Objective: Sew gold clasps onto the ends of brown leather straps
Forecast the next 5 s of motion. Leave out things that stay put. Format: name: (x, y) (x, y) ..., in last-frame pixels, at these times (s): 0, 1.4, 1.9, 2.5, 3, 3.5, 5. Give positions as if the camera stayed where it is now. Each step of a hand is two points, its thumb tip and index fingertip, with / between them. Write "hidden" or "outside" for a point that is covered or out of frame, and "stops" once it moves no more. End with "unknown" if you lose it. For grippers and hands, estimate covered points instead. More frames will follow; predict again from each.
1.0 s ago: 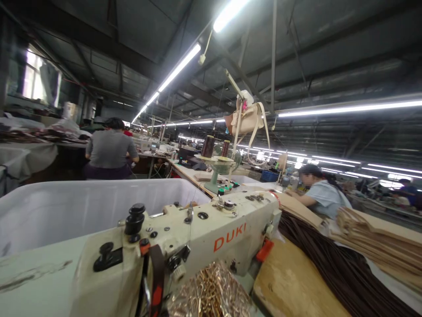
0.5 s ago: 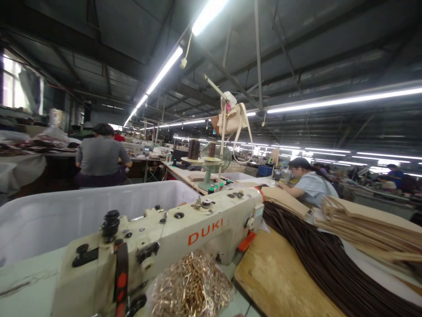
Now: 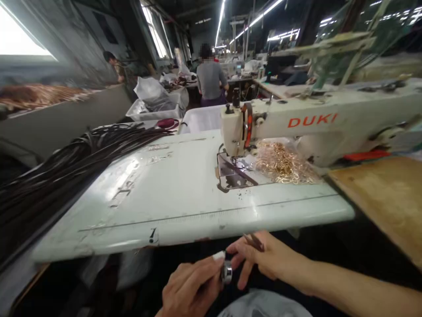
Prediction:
thread snips: (254, 242) hidden hidden outside (384, 86) (326, 88) (331, 60)
empty metal bobbin: hidden hidden hidden outside (333, 73) (307, 91) (324, 90)
left hand: (211, 273)/(219, 267) (337, 91)/(332, 94) unknown

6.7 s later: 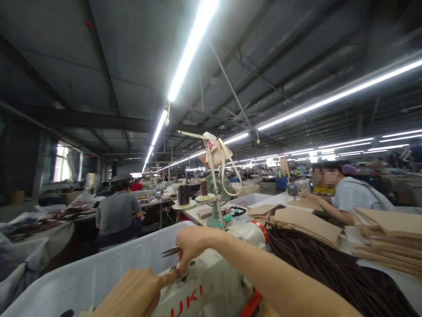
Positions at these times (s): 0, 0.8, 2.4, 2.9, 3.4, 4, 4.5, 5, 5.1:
thread snips: (171, 252) hidden outside hidden hidden hidden hidden outside outside
right hand: (176, 276)/(180, 262) (184, 256)/(178, 258) outside unknown

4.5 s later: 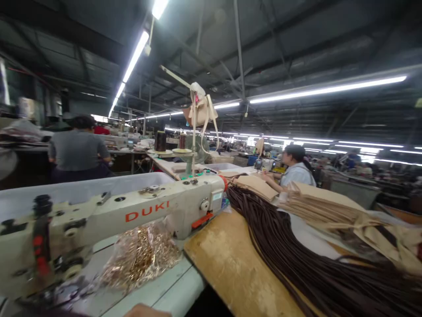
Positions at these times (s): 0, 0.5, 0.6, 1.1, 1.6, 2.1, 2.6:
thread snips: hidden (168, 304) (164, 312) outside (173, 285) (149, 311) outside
bobbin wound with dark thread: outside outside outside outside (147, 301) outside outside

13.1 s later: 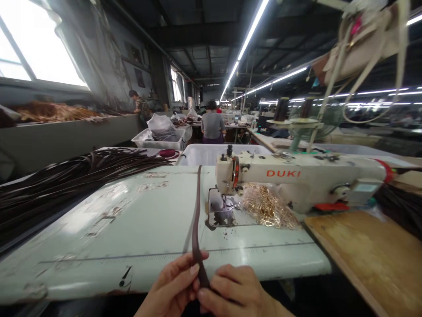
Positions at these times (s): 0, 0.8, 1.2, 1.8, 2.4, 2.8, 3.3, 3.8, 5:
brown leather strap: (196, 251) (227, 213) (225, 213) (229, 224) (229, 222) (229, 223) (229, 223) (230, 225) (226, 216)
left hand: (198, 262)/(204, 251) (201, 187)/(204, 182) (223, 209)/(224, 204) (224, 212)/(228, 212) (222, 211)/(229, 209) (215, 204)/(221, 202) (224, 210)/(229, 208) (222, 206)/(224, 208) (225, 222)/(225, 205)
right hand: (210, 304)/(200, 293) (231, 227)/(230, 224) (227, 224)/(225, 222) (244, 217)/(234, 216) (236, 213)/(235, 211) (236, 211)/(235, 209) (236, 211)/(236, 209) (232, 211)/(230, 206) (233, 222)/(227, 215)

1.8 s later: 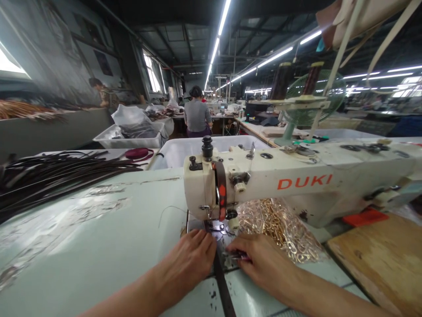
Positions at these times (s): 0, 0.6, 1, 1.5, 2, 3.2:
brown leather strap: (220, 273) (220, 270) (220, 272) (220, 273) (221, 275) (215, 255)
left hand: (210, 251)/(217, 246) (207, 250)/(218, 241) (194, 237)/(206, 230) (210, 246)/(218, 240) (206, 240)/(210, 242) (213, 270)/(212, 234)
right hand: (244, 257)/(227, 255) (229, 250)/(228, 244) (229, 249)/(228, 241) (229, 246)/(229, 240) (223, 244)/(220, 235) (225, 266)/(215, 254)

